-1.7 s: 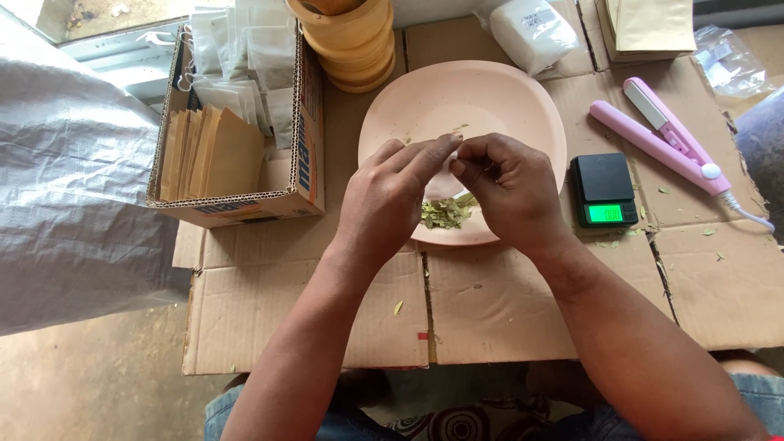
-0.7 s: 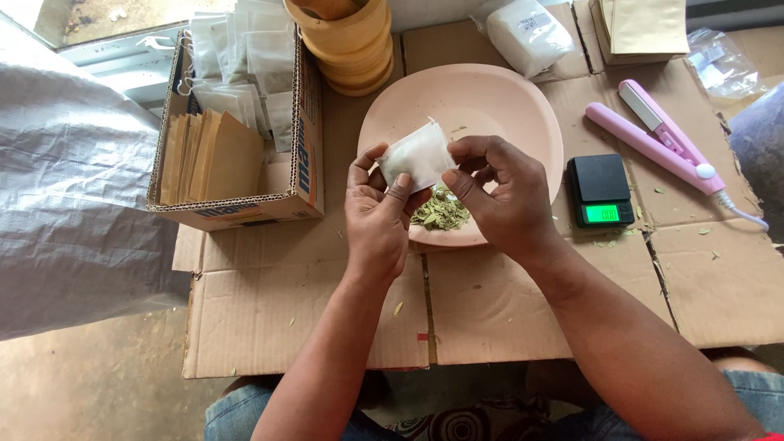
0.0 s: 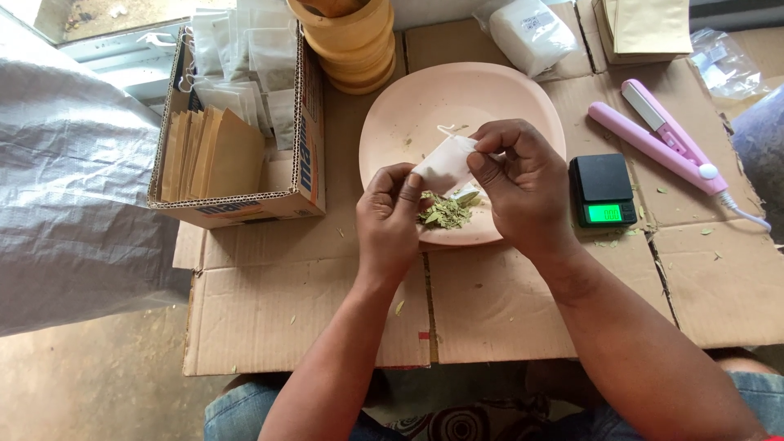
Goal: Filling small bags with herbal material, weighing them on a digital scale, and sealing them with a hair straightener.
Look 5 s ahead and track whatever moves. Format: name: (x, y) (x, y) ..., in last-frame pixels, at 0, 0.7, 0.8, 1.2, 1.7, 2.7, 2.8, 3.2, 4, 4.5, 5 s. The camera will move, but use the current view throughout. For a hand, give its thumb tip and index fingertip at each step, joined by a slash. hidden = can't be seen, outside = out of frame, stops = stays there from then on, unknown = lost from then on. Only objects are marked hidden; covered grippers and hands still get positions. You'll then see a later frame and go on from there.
white tea bag with herbs: (443, 165) (439, 178) (439, 175) (439, 185) (437, 177) (502, 158) (534, 147) (603, 150) (606, 160) stops
left hand: (410, 174)/(417, 171) (412, 174)/(416, 168) (421, 176)/(420, 166) (425, 177)/(426, 174) (414, 173)/(421, 167) (418, 176)/(410, 153) (410, 173)/(404, 154) (389, 167)/(385, 151) (395, 170)/(392, 156) (399, 173)/(397, 160) (399, 174)/(397, 161)
right hand: (471, 151)/(482, 150) (464, 155)/(473, 135) (464, 157)/(472, 135) (455, 163)/(464, 144) (465, 154)/(463, 147) (526, 147)/(528, 126) (562, 133)/(563, 113) (637, 128)/(635, 115) (662, 118)/(663, 114) stops

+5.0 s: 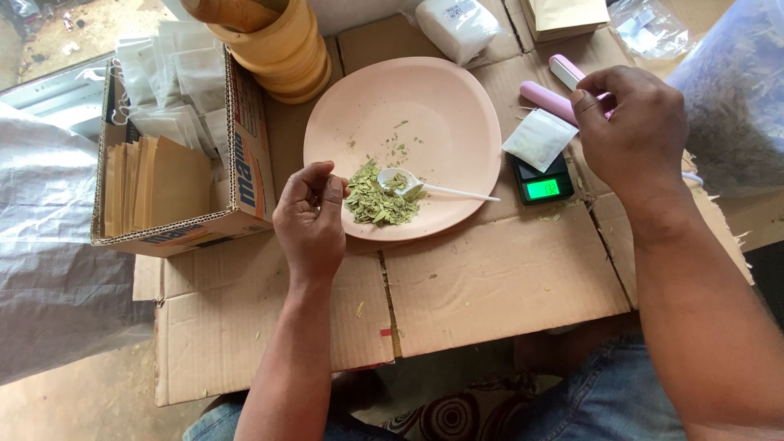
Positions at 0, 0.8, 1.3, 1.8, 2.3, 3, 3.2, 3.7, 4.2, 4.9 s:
white tea bag with herbs: (539, 140) (539, 140) (523, 132) (402, 180) (380, 187) (387, 192) (387, 188) (388, 192) (391, 181) (376, 179)
left hand: (336, 180)/(332, 168) (337, 181)/(333, 168) (344, 181)/(339, 168) (414, 210)/(379, 157) (389, 193)/(372, 167) (379, 181)/(376, 179) (374, 180)/(375, 179) (381, 189)/(385, 184) (392, 202)/(374, 174) (370, 191)/(367, 174)
right hand: (582, 91)/(583, 90) (565, 117)/(572, 105) (551, 107)/(553, 84) (429, 163)/(435, 149) (412, 182)/(411, 161) (402, 191)/(407, 172) (399, 192)/(404, 170) (399, 185)/(404, 179) (420, 165)/(417, 164) (429, 154)/(424, 150)

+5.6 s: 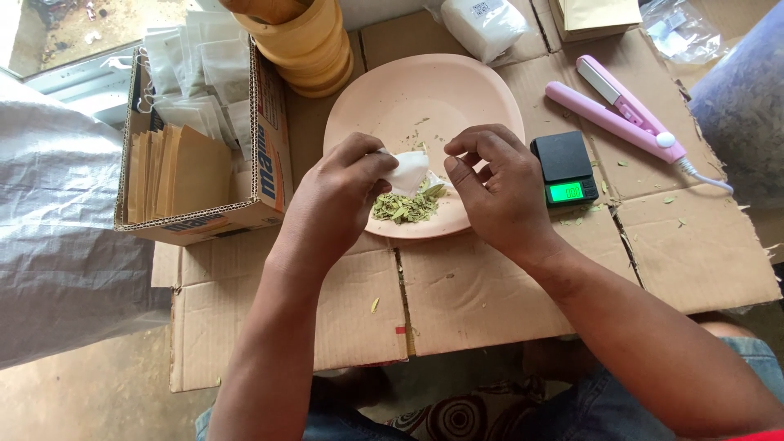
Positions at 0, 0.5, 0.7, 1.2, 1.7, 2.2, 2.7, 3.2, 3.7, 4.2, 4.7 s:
white tea bag with herbs: (403, 173) (387, 169) (385, 164) (415, 161) (413, 183) (468, 154) (561, 129) (563, 140) stops
left hand: (388, 183)/(393, 168) (382, 184)/(370, 160) (380, 179)/(371, 156) (408, 196)/(384, 161) (411, 201)/(403, 174) (399, 194)/(398, 167) (383, 188)/(379, 166) stops
right hand: (456, 152)/(448, 149) (444, 162)/(440, 154) (444, 162)/(440, 151) (439, 160)/(440, 156) (446, 161)/(435, 171) (500, 140)/(494, 127) (596, 111)/(589, 92) (602, 109)/(601, 98) (607, 98)/(610, 91) stops

